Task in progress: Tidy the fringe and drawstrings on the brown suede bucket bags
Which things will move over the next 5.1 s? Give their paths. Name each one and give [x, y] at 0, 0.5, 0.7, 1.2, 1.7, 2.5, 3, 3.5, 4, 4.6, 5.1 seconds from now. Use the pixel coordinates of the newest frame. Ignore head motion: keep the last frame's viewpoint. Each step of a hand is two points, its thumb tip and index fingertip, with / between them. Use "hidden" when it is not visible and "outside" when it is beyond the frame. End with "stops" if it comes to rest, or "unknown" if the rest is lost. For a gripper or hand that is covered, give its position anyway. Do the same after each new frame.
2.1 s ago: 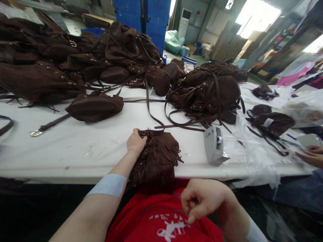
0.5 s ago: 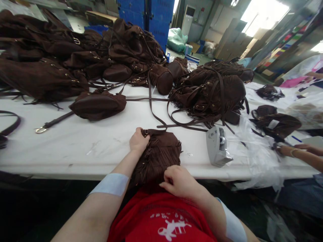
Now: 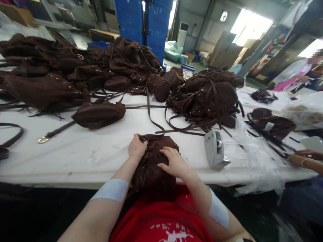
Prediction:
right hand: [160, 163]/[160, 152] [169, 182]/[175, 186] [175, 186]/[177, 187] [160, 198]/[162, 196] [194, 203]/[192, 201] [149, 195]/[149, 185] [184, 196]/[179, 187] [195, 194]/[199, 208] [153, 158]/[154, 151] [187, 175]/[185, 172] [159, 163]/[162, 163]

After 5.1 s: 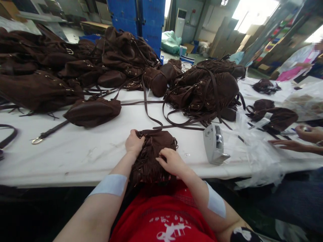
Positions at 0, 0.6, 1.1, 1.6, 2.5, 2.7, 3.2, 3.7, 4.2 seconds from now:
right hand: [157, 159]/[160, 159] [157, 183]/[158, 172] [180, 185]/[185, 190] [198, 179]/[203, 186] [165, 195]/[171, 196] [180, 183]/[178, 180] [156, 197]/[159, 194] [192, 194]/[191, 193] [181, 166]/[178, 156]

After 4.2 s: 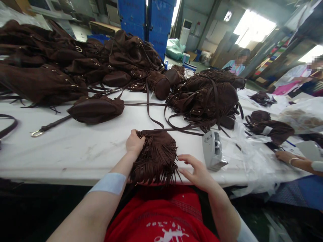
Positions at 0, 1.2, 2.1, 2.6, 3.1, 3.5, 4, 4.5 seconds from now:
right hand: [181, 169]/[178, 159] [147, 194]/[144, 189] [165, 181]/[164, 167] [181, 191]/[186, 194] [195, 171]/[192, 174] [190, 172]/[189, 165] [196, 170]/[197, 175] [206, 177]/[199, 174]

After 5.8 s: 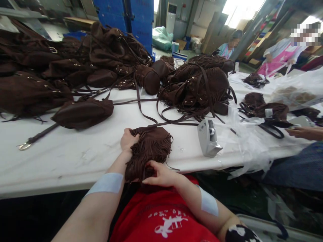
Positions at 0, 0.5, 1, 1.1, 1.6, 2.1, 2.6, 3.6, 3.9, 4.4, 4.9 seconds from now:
right hand: [143, 185]/[142, 174] [190, 175]/[190, 179] [138, 187]/[137, 179] [141, 191]/[141, 188] [166, 168]/[164, 159] [147, 174]/[146, 174] [163, 176]/[166, 183] [159, 181]/[164, 182] [182, 181]/[190, 187] [148, 184]/[148, 168] [186, 179]/[193, 185]

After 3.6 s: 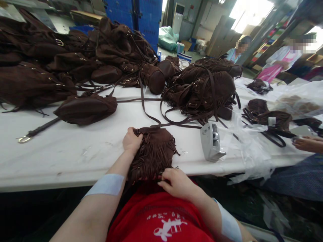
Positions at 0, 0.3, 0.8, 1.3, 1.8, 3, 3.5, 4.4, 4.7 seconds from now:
right hand: [160, 183]/[165, 185] [184, 185]/[192, 192] [149, 187]/[149, 170] [188, 183]/[194, 190] [144, 157]/[148, 150] [155, 208]/[158, 206] [146, 177]/[137, 163] [170, 211]/[169, 208] [170, 180]/[170, 174]

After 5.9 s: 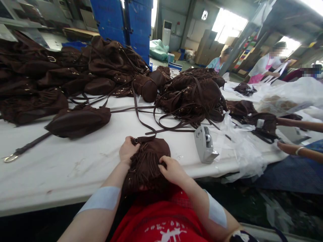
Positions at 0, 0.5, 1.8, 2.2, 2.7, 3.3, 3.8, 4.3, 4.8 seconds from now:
right hand: [160, 166]/[160, 164] [176, 170]/[175, 160] [151, 167]/[152, 162] [167, 195]/[165, 192] [142, 156]/[142, 155] [143, 168]/[145, 165] [162, 215]/[161, 215] [140, 189]/[146, 187] [151, 162]/[147, 153]

